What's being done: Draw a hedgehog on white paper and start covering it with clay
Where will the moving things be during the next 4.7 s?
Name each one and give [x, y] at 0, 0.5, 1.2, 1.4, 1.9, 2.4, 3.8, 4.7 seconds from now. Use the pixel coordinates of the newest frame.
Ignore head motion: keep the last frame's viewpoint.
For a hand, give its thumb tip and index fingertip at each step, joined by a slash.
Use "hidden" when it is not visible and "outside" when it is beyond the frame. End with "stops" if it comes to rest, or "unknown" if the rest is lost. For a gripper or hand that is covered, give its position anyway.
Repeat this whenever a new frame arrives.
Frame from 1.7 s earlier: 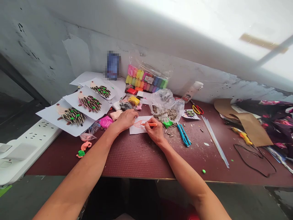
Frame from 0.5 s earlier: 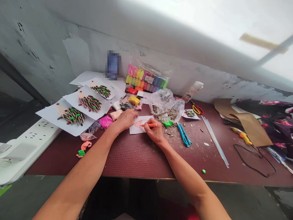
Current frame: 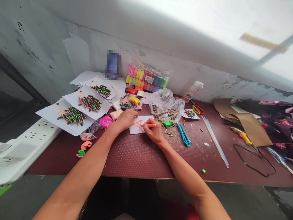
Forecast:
orange marker pen: [148, 125] [148, 125] [148, 125] [149, 126] [154, 122] [152, 122] stops
right hand: [145, 124]/[147, 127] [144, 124]/[147, 128] [145, 124]/[147, 128] [145, 124]/[147, 128] [151, 120]/[153, 124] [148, 119]/[149, 123] stops

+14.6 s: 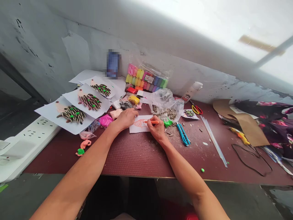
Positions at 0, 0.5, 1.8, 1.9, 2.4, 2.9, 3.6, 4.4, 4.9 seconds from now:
right hand: [149, 120]/[151, 124] [149, 120]/[151, 124] [148, 121]/[151, 125] [149, 121]/[151, 125] [149, 121]/[151, 125] [149, 122]/[151, 126] [149, 122]/[151, 126] [148, 123]/[151, 126] [153, 115]/[150, 119]

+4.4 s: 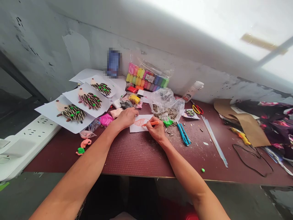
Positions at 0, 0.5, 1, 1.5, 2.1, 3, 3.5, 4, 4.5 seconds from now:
orange marker pen: [151, 123] [157, 118] [157, 118] [158, 119] [156, 115] [154, 118] stops
right hand: [149, 122]/[151, 126] [154, 115]/[150, 119] [156, 113]/[151, 116] [153, 116]/[153, 121] [152, 112]/[152, 118] [149, 116]/[148, 120] stops

